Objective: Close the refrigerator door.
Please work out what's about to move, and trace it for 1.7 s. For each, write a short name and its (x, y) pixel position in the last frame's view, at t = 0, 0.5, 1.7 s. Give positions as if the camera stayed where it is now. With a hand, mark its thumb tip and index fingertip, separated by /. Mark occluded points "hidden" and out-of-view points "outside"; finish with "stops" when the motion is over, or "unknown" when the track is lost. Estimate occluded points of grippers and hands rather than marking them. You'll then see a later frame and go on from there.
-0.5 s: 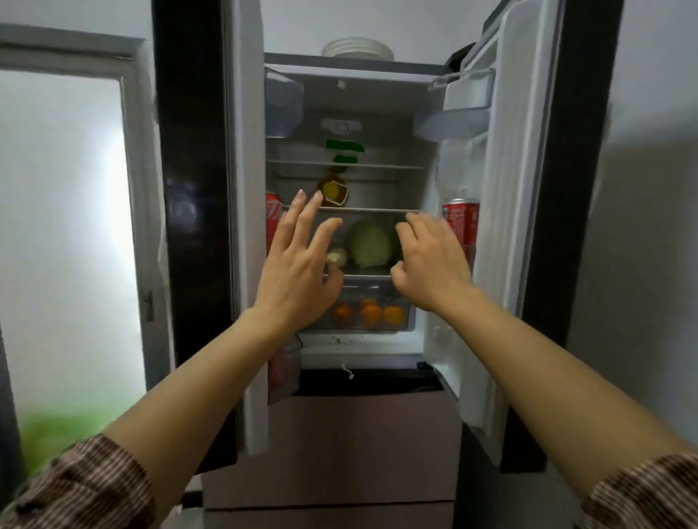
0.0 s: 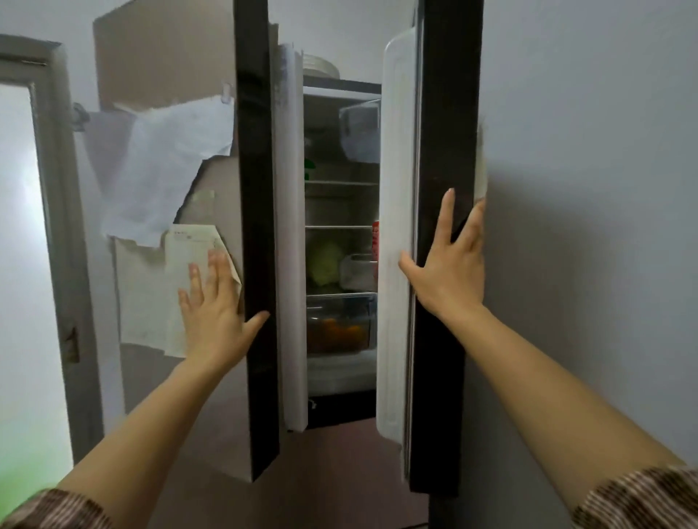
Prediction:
refrigerator door with blue sticker and cream sheet: (438, 240) (387, 242) (355, 235)
left hand: (267, 308)/(213, 250) (283, 317)/(279, 274) (278, 320)/(280, 277)
right hand: (396, 250)/(456, 190) (349, 271)/(374, 219) (304, 286)/(303, 240)

